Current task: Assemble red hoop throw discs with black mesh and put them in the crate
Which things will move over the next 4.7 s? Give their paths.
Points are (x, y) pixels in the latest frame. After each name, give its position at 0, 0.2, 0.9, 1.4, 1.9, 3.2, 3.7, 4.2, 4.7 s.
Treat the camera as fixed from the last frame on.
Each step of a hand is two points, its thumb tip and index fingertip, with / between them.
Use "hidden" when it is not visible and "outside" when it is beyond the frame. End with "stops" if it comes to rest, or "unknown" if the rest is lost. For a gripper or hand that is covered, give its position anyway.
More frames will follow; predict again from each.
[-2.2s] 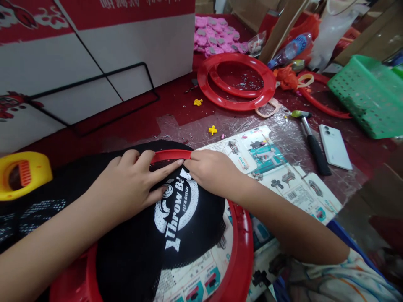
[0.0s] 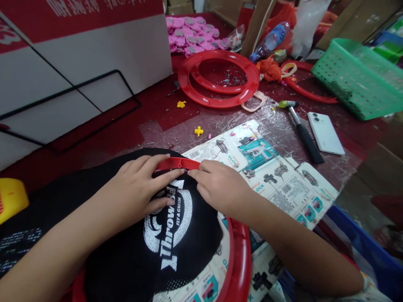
red plastic hoop: (162, 245) (162, 246) outside (144, 283) (164, 293) (145, 257) (146, 254) stops
black Throw Ball mesh: (157, 231) (157, 231) (124, 278) (126, 268) (137, 262) (132, 253) (133, 252) stops
left hand: (170, 194)/(181, 170) (170, 195)/(179, 168) (105, 184)/(116, 174) (53, 215)/(74, 203) (81, 206)/(98, 199) (114, 192)/(115, 205) (116, 195)/(116, 204) (119, 196)/(124, 196) (117, 198)/(142, 185)
right hand: (197, 179)/(190, 176) (198, 183)/(190, 178) (176, 204)/(172, 208) (121, 215)/(114, 200) (138, 198)/(133, 205) (137, 187)/(143, 190) (143, 187)/(144, 188) (146, 181)/(147, 184) (143, 177)/(147, 182)

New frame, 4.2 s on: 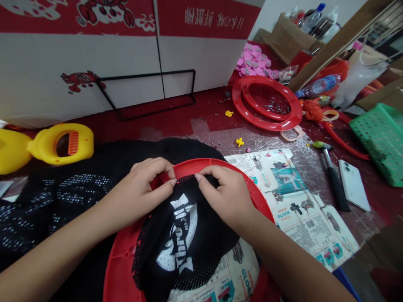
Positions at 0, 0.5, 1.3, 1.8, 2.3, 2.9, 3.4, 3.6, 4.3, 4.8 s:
red plastic hoop: (191, 242) (191, 243) (189, 243) (193, 245) (198, 250) (192, 240) (191, 241) (191, 241) (188, 263) (190, 300)
black Throw Ball mesh: (179, 235) (180, 235) (179, 235) (182, 235) (185, 236) (183, 232) (184, 231) (183, 231) (175, 243) (171, 286)
left hand: (176, 180)/(174, 182) (174, 181)/(189, 177) (171, 181)/(187, 176) (172, 182)/(181, 162) (209, 168)/(205, 171) (206, 169)/(201, 172) (205, 166)/(198, 170) (206, 167)/(198, 170) (181, 168)/(175, 170) (141, 203)/(137, 195)
right hand: (199, 175)/(196, 178) (197, 171)/(196, 176) (195, 169)/(198, 174) (202, 184)/(211, 191) (214, 175)/(208, 179) (215, 184)/(203, 180) (215, 177)/(207, 178) (214, 178)/(207, 178) (201, 179)/(190, 175) (162, 219)/(163, 218)

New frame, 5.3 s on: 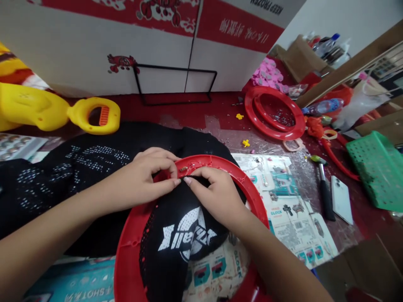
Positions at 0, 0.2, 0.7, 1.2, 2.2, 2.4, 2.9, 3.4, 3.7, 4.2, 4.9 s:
red plastic hoop: (192, 237) (190, 233) (190, 236) (190, 234) (188, 237) (189, 236) (189, 234) (188, 235) (189, 236) (192, 244) (194, 260)
black Throw Ball mesh: (181, 230) (180, 226) (179, 225) (181, 226) (182, 224) (182, 224) (182, 224) (183, 223) (184, 224) (182, 227) (183, 242)
left hand: (178, 178)/(173, 182) (178, 174)/(174, 180) (179, 168)/(172, 176) (179, 168)/(173, 175) (184, 180)/(190, 170) (184, 179)/(188, 172) (184, 182)/(192, 169) (182, 184)/(192, 171) (183, 183)/(192, 172) (182, 181)/(191, 170) (209, 177)/(202, 175)
right hand: (186, 177)/(181, 178) (188, 176)/(183, 176) (187, 170)/(185, 170) (197, 171)/(192, 175) (199, 161)/(198, 168) (198, 161)/(198, 166) (207, 171)/(208, 175) (213, 164)/(209, 170) (211, 163)/(209, 168) (209, 163)/(208, 167) (216, 177)/(210, 175)

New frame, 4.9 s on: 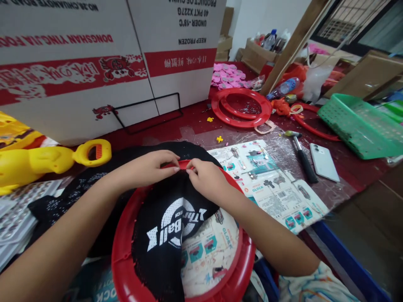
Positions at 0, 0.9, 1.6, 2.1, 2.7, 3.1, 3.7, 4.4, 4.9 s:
red plastic hoop: (183, 235) (182, 213) (180, 215) (182, 218) (183, 207) (181, 209) (180, 212) (182, 208) (182, 207)
black Throw Ball mesh: (171, 223) (172, 208) (172, 211) (170, 213) (174, 204) (174, 204) (173, 206) (175, 203) (176, 201)
left hand: (180, 168)/(179, 170) (190, 158)/(185, 163) (187, 161)/(184, 164) (183, 159)/(186, 160) (193, 163)/(189, 164) (193, 159)/(192, 161) (193, 160)/(192, 163) (195, 159)/(198, 160) (195, 166)/(204, 169)
right hand: (189, 168)/(187, 169) (199, 173)/(190, 167) (197, 174)/(191, 171) (197, 177)/(189, 177) (203, 168)/(197, 171) (204, 166)/(198, 168) (204, 165)/(197, 168) (205, 170)/(201, 173) (211, 165)/(205, 169)

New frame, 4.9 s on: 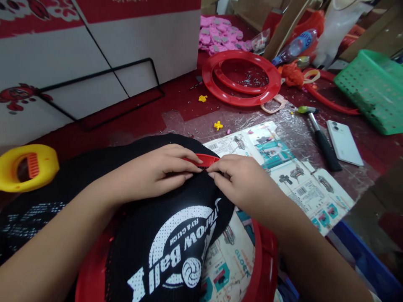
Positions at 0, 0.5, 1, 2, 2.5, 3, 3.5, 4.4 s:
red plastic hoop: (176, 245) (176, 243) (176, 244) (175, 244) (174, 244) (177, 247) (178, 269) (175, 250)
black Throw Ball mesh: (166, 237) (166, 235) (167, 235) (169, 237) (168, 237) (168, 239) (175, 269) (172, 250)
left hand: (189, 174)/(203, 175) (189, 171)/(205, 170) (189, 172)/(204, 170) (192, 177)/(200, 173) (191, 178)/(199, 171) (186, 165)/(189, 163) (142, 199)/(138, 174) (182, 167)/(174, 172)
right hand: (213, 169)/(205, 173) (215, 168)/(206, 173) (215, 169)/(206, 172) (226, 171)/(224, 179) (228, 171)/(225, 178) (220, 186)/(228, 198) (206, 189)/(205, 194) (204, 178)/(186, 177)

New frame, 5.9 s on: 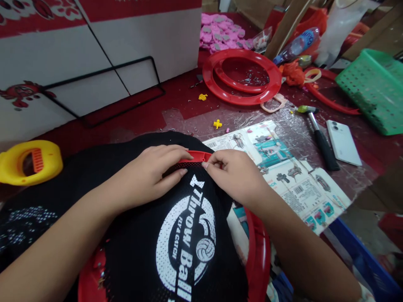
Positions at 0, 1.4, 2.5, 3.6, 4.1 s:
red plastic hoop: (174, 242) (175, 242) (177, 244) (183, 249) (183, 244)
black Throw Ball mesh: (175, 240) (177, 238) (178, 241) (186, 245) (187, 242)
left hand: (186, 171)/(194, 162) (184, 172)/(190, 164) (179, 170)/(199, 161) (194, 174)/(188, 172) (189, 165)/(184, 170)
right hand: (208, 163)/(208, 172) (220, 162)/(218, 170) (216, 158)/(213, 162) (210, 190)/(200, 190) (213, 173)/(204, 166)

